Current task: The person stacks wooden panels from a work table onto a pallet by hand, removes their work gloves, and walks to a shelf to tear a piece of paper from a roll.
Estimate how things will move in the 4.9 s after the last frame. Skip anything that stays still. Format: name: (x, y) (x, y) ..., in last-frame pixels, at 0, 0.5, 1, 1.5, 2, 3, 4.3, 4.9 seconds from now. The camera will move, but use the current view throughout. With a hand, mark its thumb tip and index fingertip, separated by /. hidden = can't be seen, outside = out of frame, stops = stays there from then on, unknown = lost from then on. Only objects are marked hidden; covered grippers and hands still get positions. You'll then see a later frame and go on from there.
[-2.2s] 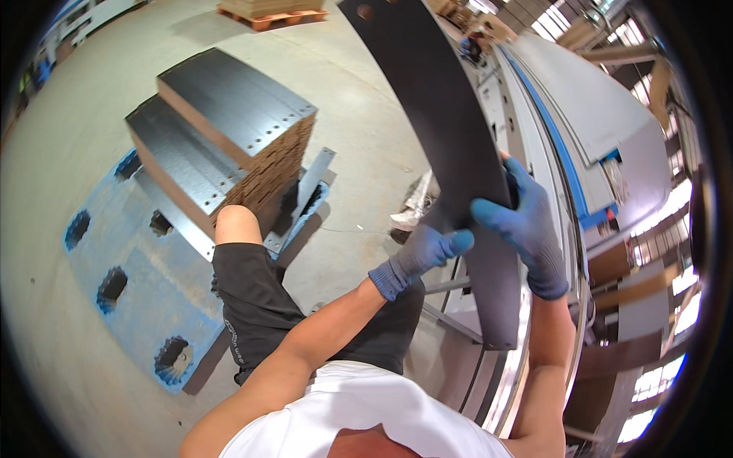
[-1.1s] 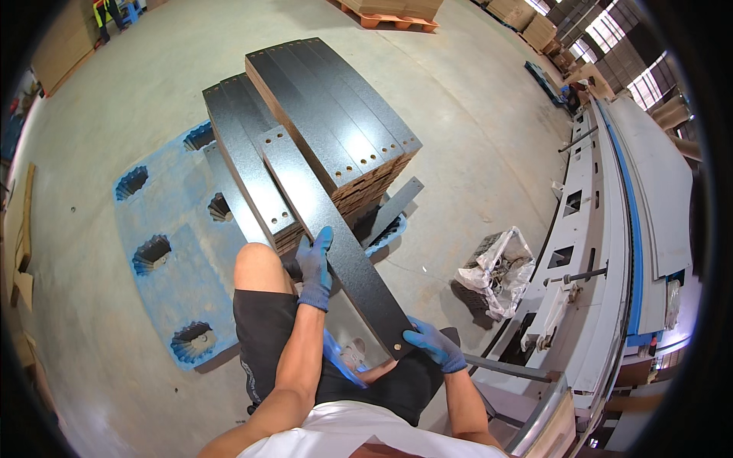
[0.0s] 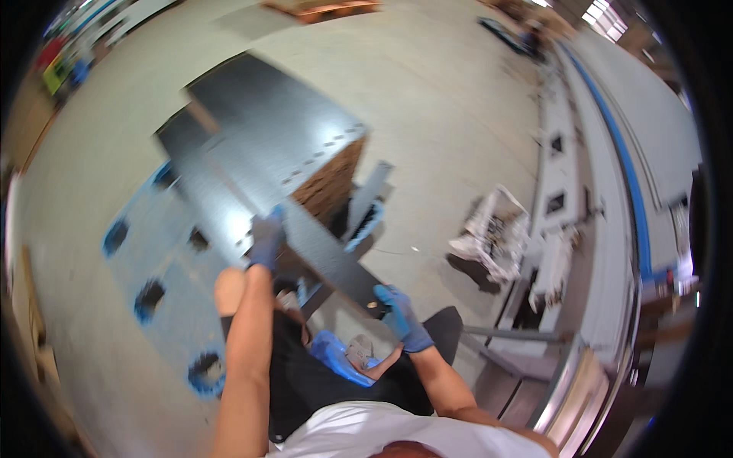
bundle of long black wooden panels: (289, 223) (261, 200) (253, 189) (257, 191) (255, 192) (284, 216) (227, 161) (222, 156)
left hand: (277, 204)/(272, 221) (249, 189)/(249, 205) (234, 176)/(236, 192) (226, 193)/(223, 185) (237, 205)/(231, 190) (274, 237)/(262, 218) (281, 242)/(265, 221) (279, 238)/(266, 225)
right hand: (379, 292)/(373, 292) (344, 267)/(343, 272) (333, 252)/(319, 259) (341, 255)/(327, 258) (343, 254)/(330, 250) (382, 285)/(370, 279) (291, 202)/(284, 212) (279, 193)/(282, 210)

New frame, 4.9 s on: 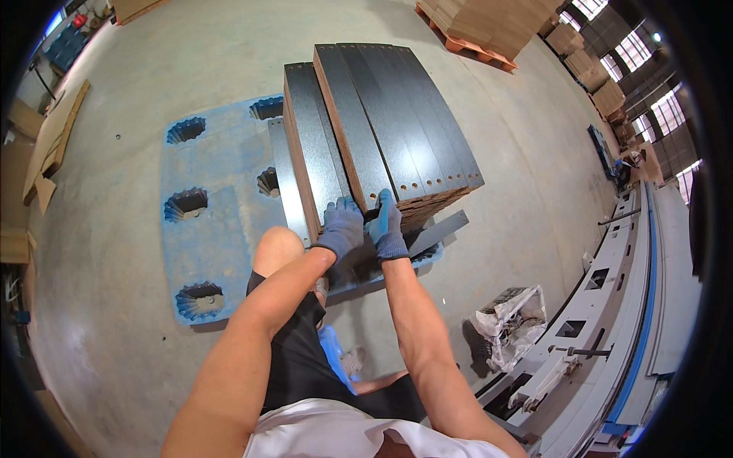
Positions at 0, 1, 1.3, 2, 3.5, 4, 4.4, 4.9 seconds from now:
left hand: (357, 225)/(351, 207) (364, 146)/(342, 148) (366, 146)/(345, 148) (365, 145)/(344, 147) (364, 142)/(344, 146) (364, 142)/(343, 146) (404, 173)/(390, 136) (399, 198)/(399, 165)
right hand: (385, 188)/(377, 203) (396, 206)/(387, 217) (401, 267)/(393, 273) (371, 212)/(366, 219) (363, 228)/(366, 232) (363, 286)/(368, 282) (363, 360)/(367, 353) (363, 345)/(367, 338)

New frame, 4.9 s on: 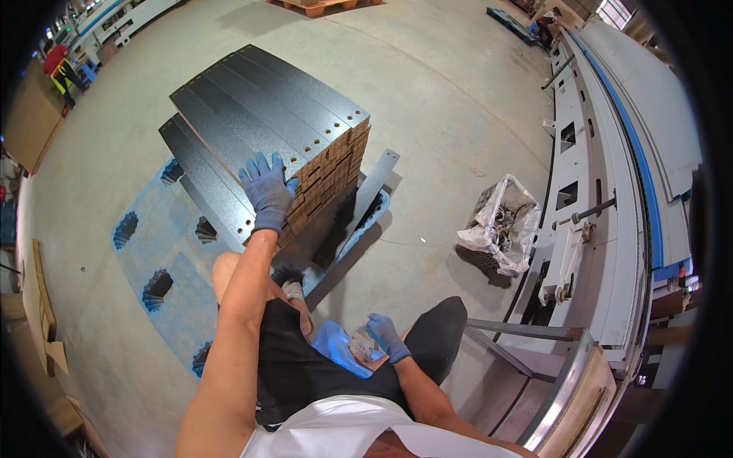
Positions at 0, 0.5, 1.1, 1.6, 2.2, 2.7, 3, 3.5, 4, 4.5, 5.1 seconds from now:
long black wooden panel: hidden hidden hidden hidden hidden hidden hidden hidden hidden (634, 375) (621, 395)
left hand: (294, 180)/(275, 153) (296, 175)/(274, 153) (314, 158)/(292, 136) (332, 143)/(316, 120) (348, 134)/(327, 111) (345, 130)/(327, 107) (345, 137)/(329, 108) (340, 135)/(327, 106) (378, 261)/(374, 245) (344, 257)/(346, 242) (358, 265)/(356, 256)
right hand: (366, 322)/(366, 314) (366, 322)/(365, 317) (367, 323)/(367, 319) (366, 323)/(366, 321) (364, 326)/(362, 320) (355, 327)/(358, 319) (356, 327)/(357, 322) (358, 324)/(359, 323) (380, 314)/(381, 307) (561, 278)/(566, 267) (622, 386)/(626, 390)

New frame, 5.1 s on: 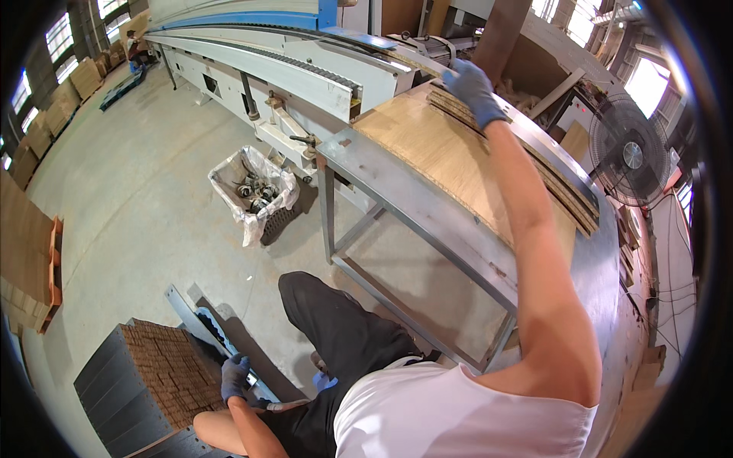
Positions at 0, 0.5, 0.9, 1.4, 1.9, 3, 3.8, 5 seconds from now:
bundle of long black wooden panels: (525, 157) (525, 157) (525, 157) (525, 157) (502, 151) (466, 183) (487, 166) (496, 182)
long black wooden panel: (449, 76) (496, 102) (531, 128) (520, 124) (507, 130) (467, 167) hidden hidden
left hand: (245, 357)/(240, 354) (260, 356)/(252, 352) (264, 357)/(258, 354) (270, 361)/(267, 360) (278, 333)/(272, 329) (380, 148)/(382, 171) (384, 150)/(365, 110) (399, 187)/(381, 138)
right hand: (442, 72)/(452, 66) (502, 119)/(508, 116) (552, 154)/(554, 150) (522, 130)/(520, 137) (514, 139)/(515, 148) (506, 189)/(489, 181) (510, 203)/(501, 154) (510, 223)/(512, 167)

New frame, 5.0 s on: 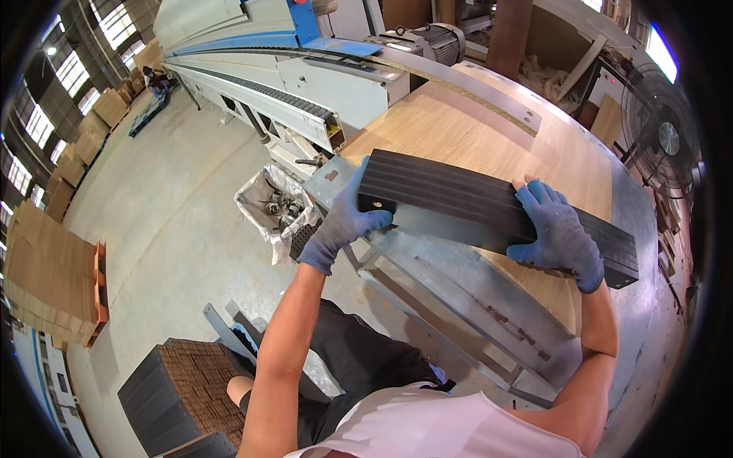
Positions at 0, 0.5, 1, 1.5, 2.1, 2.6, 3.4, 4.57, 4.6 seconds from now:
bundle of long black wooden panels: (493, 212) (482, 207) (392, 244) (169, 352) (214, 455) (230, 453) (221, 438) stops
left hand: (388, 220)/(368, 163) (389, 214)/(373, 157) (311, 280)/(298, 237) (222, 339)/(200, 313) (216, 456)/(209, 443) (224, 454)/(230, 444) (225, 431)/(235, 437) (202, 441)/(215, 439) (202, 442)/(215, 440)
right hand: (518, 252)/(521, 183) (520, 246)/(521, 182) (439, 272)/(419, 207) (169, 373)/(142, 323) (235, 439)/(210, 415) (259, 423)/(264, 419) (257, 409)/(261, 408) stops

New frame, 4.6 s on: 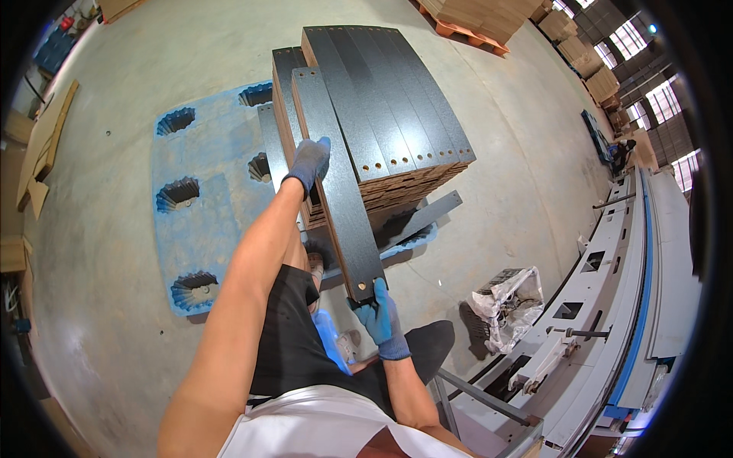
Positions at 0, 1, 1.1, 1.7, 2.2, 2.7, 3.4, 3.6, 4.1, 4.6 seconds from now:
bundle of long black wooden panels: (334, 181) (321, 124) (320, 120) (314, 107) (314, 105) (301, 103) (327, 114) stops
left hand: (324, 138)/(319, 154) (320, 124)/(306, 130) (319, 121)/(302, 124) (321, 111)/(298, 111) (319, 113)/(295, 112) (313, 113)/(294, 115) (397, 198)/(405, 190) (389, 222)/(395, 215) (387, 233)/(390, 226) (392, 255)/(394, 249)
right hand: (380, 281)/(361, 276) (358, 198)/(338, 207) (356, 192)/(338, 201) (348, 176)/(335, 189) (349, 177)/(336, 191) (358, 300)/(348, 305) (422, 329)/(423, 330) (519, 335)/(516, 337) (537, 448)/(542, 449) outside

